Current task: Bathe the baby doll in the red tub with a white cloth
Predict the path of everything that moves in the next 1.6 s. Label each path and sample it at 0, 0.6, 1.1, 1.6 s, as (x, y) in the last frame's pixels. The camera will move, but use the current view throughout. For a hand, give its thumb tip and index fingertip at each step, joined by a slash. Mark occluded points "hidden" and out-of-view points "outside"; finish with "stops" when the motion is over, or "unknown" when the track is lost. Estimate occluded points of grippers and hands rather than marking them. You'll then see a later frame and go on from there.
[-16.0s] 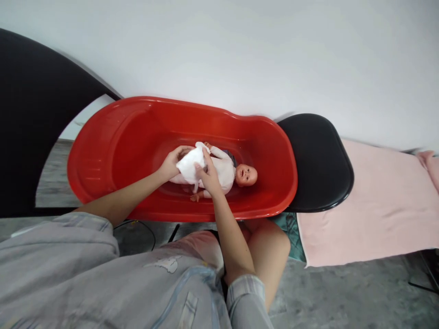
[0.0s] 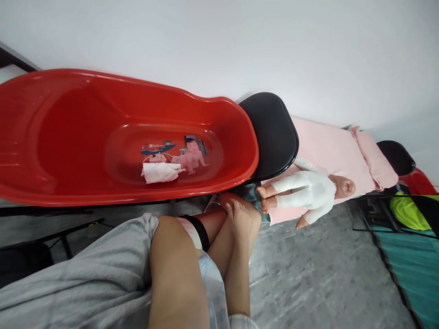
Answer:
right hand: (230, 204)/(231, 201) (231, 204)/(230, 202) (325, 231)/(313, 229) (352, 210)/(317, 192)

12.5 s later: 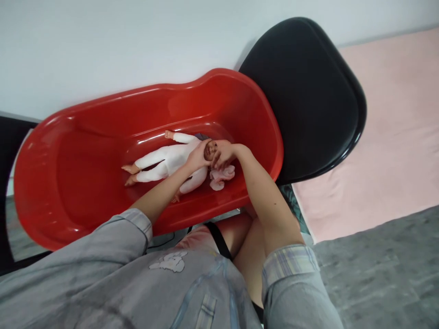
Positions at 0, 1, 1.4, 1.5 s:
left hand: (214, 163)/(211, 140) (220, 179)/(219, 180) (223, 182)/(226, 180) (221, 184)/(225, 181)
right hand: (214, 166)/(213, 161) (214, 166)/(208, 140) stops

